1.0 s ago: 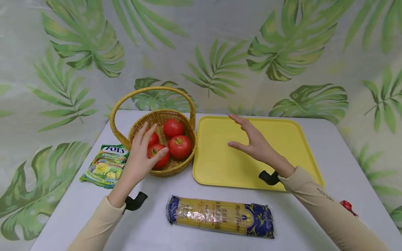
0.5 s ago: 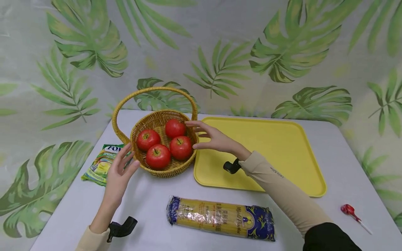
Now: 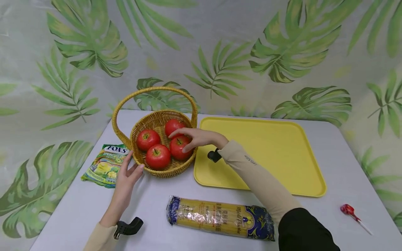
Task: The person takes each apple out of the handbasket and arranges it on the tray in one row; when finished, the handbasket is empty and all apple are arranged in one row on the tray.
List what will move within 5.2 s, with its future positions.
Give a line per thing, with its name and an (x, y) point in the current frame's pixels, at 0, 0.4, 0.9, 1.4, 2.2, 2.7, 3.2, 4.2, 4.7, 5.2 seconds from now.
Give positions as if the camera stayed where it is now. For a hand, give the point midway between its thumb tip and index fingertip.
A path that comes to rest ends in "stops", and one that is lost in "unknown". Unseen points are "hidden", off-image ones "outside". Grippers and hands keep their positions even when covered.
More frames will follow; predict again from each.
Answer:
red apple: (181, 148) (181, 149) (180, 149) (177, 143) (214, 133) (217, 140) (212, 145) stops
right hand: (179, 144) (178, 150) (178, 151) (176, 143) (213, 131) (214, 138) (210, 143) (201, 133) (169, 146) (159, 152)

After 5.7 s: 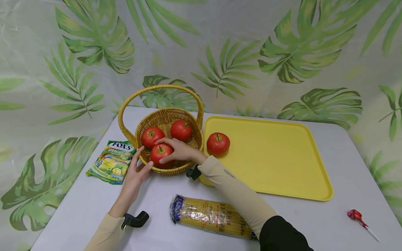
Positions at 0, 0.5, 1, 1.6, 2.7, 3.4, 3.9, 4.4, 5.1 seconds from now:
red apple: (163, 155) (172, 146) (200, 136) (240, 133) (245, 147) stops
right hand: (161, 152) (172, 142) (200, 133) (240, 129) (246, 143) (230, 131) (190, 131) (181, 125) (176, 129)

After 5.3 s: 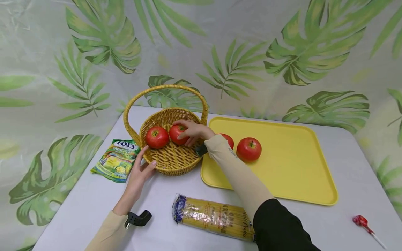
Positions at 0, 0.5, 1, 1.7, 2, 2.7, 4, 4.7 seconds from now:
red apple: (179, 134) (179, 134) (178, 133) (215, 138) (243, 137) (283, 147) (278, 155) (278, 155)
right hand: (178, 131) (179, 132) (178, 130) (216, 135) (244, 134) (284, 142) (276, 141) (202, 141)

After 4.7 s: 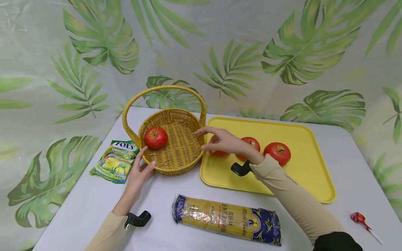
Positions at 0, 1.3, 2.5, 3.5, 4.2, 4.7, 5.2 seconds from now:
red apple: (156, 138) (155, 138) (166, 134) (230, 134) (293, 139) (314, 152) (308, 159)
right hand: (201, 141) (159, 134) (168, 129) (233, 129) (298, 133) (318, 147) (313, 153)

